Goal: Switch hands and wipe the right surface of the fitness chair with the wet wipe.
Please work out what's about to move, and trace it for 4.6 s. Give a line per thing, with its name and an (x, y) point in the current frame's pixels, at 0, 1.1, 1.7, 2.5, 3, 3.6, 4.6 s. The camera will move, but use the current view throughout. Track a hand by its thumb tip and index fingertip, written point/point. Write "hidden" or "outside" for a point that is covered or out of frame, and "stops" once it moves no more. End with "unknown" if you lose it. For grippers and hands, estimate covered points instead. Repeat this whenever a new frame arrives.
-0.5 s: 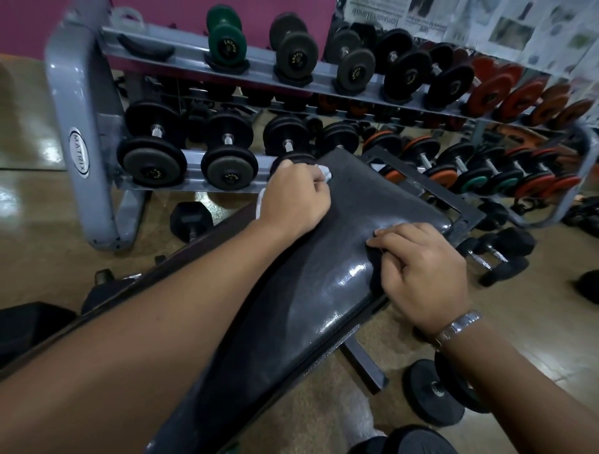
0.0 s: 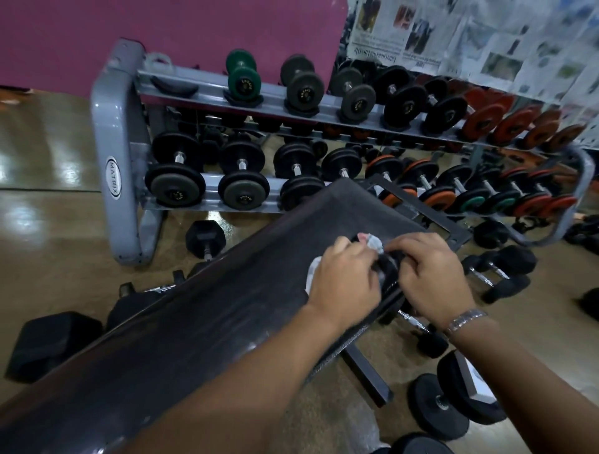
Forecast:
white and orange patterned wipe: (360, 249) (330, 184) (355, 210) (369, 282) (343, 176) (354, 186) (398, 238)
left hand: (369, 269)/(374, 260) (321, 185)/(324, 183) (352, 216)/(357, 214) (401, 308)/(426, 288) (329, 179)/(338, 174) (347, 191)/(357, 192) (404, 252)/(418, 239)
right hand: (410, 257)/(386, 249) (413, 255)/(393, 248) (428, 243)/(402, 236) (456, 231)/(429, 223) (416, 267)/(395, 261) (421, 250)/(401, 246) (428, 257)/(408, 245)

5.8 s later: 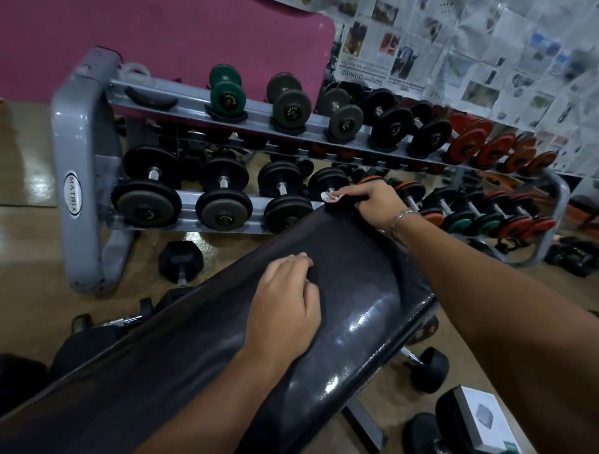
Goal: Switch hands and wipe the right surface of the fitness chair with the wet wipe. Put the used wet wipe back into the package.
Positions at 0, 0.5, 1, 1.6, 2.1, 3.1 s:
white and orange patterned wipe: (337, 198) (359, 222) (394, 255) (365, 351) outside outside
left hand: (304, 281)/(312, 260) (311, 282)/(315, 262) (310, 282)/(315, 263) (260, 334)/(273, 303) outside outside
right hand: (367, 205)/(330, 195) (395, 231)/(355, 220) (439, 276)/(388, 250) (397, 392)/(357, 337) outside outside

